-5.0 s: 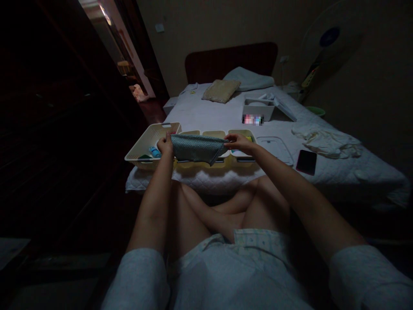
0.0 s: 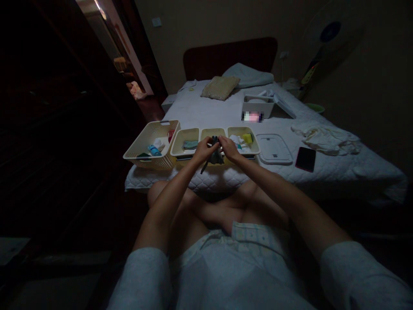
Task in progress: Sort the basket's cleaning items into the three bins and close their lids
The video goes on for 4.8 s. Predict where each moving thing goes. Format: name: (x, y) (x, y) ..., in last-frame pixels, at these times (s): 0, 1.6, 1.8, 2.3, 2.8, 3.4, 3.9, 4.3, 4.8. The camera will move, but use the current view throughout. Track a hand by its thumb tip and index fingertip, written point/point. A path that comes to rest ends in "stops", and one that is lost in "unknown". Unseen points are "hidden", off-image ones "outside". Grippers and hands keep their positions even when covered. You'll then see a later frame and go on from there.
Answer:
blue-green cleaning cloth: (216, 152) (211, 143) (213, 143) (212, 142) (212, 144) (214, 153) (214, 148) (215, 151) (214, 152)
left hand: (219, 143)/(215, 144) (204, 139)/(202, 139) (208, 140)/(207, 143) (206, 141)/(205, 142) (206, 145)/(204, 144) (209, 152)/(209, 150) (209, 143)/(208, 143) (210, 146)/(209, 147) (207, 152)/(206, 148)
right hand: (218, 135)/(217, 143) (218, 142)/(218, 141) (220, 141)/(221, 139) (216, 146)/(218, 142) (217, 147)/(218, 143) (220, 149)/(220, 143) (222, 143)/(218, 145) (220, 151)/(218, 147) (223, 156)/(220, 146)

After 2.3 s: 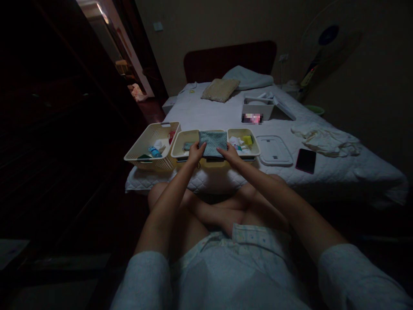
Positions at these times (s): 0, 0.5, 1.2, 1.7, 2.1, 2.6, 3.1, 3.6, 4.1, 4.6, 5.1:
blue-green cleaning cloth: (213, 144) (213, 146) (215, 155) (214, 150) (216, 153) (215, 154) (215, 155) (215, 156) (218, 153) (215, 150) (211, 140)
left hand: (206, 143)/(206, 144) (207, 147)/(204, 146) (209, 154)/(209, 152) (210, 145)/(208, 145) (210, 148)/(210, 149) (207, 154)/(207, 150) (204, 156)/(206, 150) (202, 150)/(207, 152) (210, 151)/(211, 152) (209, 154)/(208, 149) (205, 141)/(203, 137)
right hand: (216, 147)/(218, 144) (218, 149)/(219, 145) (220, 151)/(220, 145) (222, 145)/(219, 147) (221, 153)/(219, 149) (224, 158)/(221, 148) (227, 155)/(225, 152) (226, 149)/(225, 152) (225, 151)/(226, 146) (223, 149)/(223, 144) (218, 138)/(217, 135)

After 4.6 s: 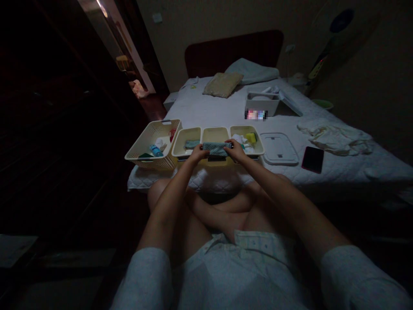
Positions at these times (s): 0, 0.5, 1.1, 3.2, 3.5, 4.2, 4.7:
blue-green cleaning cloth: (217, 149) (213, 138) (214, 137) (215, 143) (214, 142) (208, 141) (208, 141)
left hand: (210, 153)/(209, 147) (206, 139)/(204, 135) (209, 139)/(210, 134) (212, 144)/(212, 145) (212, 144)/(212, 146) (198, 136)/(200, 136) (155, 149)/(157, 148)
right hand: (225, 148)/(225, 143) (220, 136)/(219, 133) (221, 134)/(219, 133) (218, 143)/(219, 145) (218, 144)/(218, 145) (209, 135)/(209, 136) (171, 143)/(171, 143)

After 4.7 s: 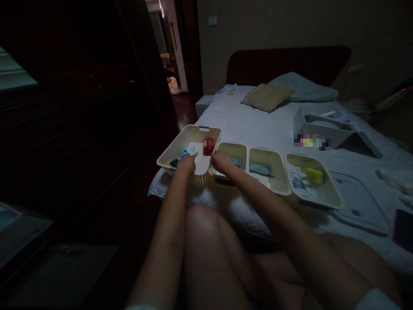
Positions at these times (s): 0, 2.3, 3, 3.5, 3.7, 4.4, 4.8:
yellow and green scouring sponge: (174, 163) (182, 162) (185, 157) (193, 144) (193, 144) (189, 153) (189, 155)
left hand: (193, 161)/(194, 159) (179, 161)/(180, 158) (178, 159)/(179, 156) (180, 156)/(181, 155) (183, 147)/(186, 149) stops
right hand: (215, 159)/(213, 157) (180, 172)/(184, 165) (186, 165)/(192, 154) (189, 151)/(201, 140) (190, 150)/(202, 140) (196, 143)/(196, 146) (190, 149)/(192, 152)

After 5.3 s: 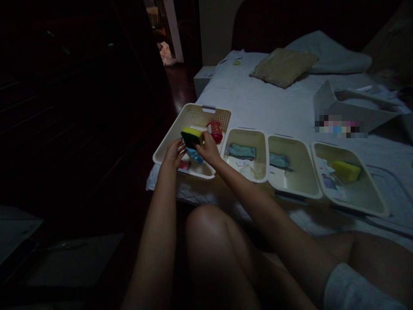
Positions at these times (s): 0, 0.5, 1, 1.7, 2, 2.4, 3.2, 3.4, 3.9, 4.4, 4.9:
left hand: (182, 139)/(183, 139) (185, 140)/(185, 139) (183, 142)/(179, 139) (189, 143)/(185, 140) (189, 143)/(186, 141) (191, 143)/(188, 141) (183, 141)/(180, 141) (179, 142)/(178, 142) (181, 141)/(181, 141) (189, 144)/(185, 141) (189, 146)/(188, 142)
right hand: (196, 143)/(197, 137) (196, 147)/(190, 145) (198, 143)/(195, 138) (196, 141)/(198, 136) (196, 142)/(199, 136) (199, 144)/(200, 136) (190, 150)/(191, 144) (194, 143)/(197, 137) (193, 143)/(196, 143) (199, 137)/(200, 137) (200, 136)/(204, 131)

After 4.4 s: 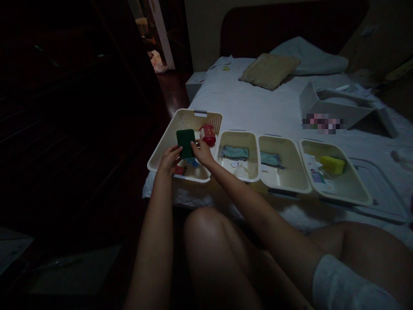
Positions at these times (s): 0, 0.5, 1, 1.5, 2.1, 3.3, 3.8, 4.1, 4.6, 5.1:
yellow and green scouring sponge: (187, 144) (190, 148) (188, 148) (218, 140) (255, 149) (234, 146) (235, 150) stops
left hand: (183, 149)/(179, 146) (183, 151)/(182, 147) (182, 149)/(181, 147) (211, 138)/(211, 134) (251, 152)/(242, 147) (229, 149)/(230, 141) unknown
right hand: (192, 142)/(193, 142) (192, 140)/(197, 135) (194, 141)/(196, 136) (232, 132)/(236, 122) (269, 141)/(268, 142) (247, 142)/(243, 142) (242, 150)/(241, 150) (241, 153)/(241, 153) (245, 142)/(242, 142) (223, 147)/(219, 144)

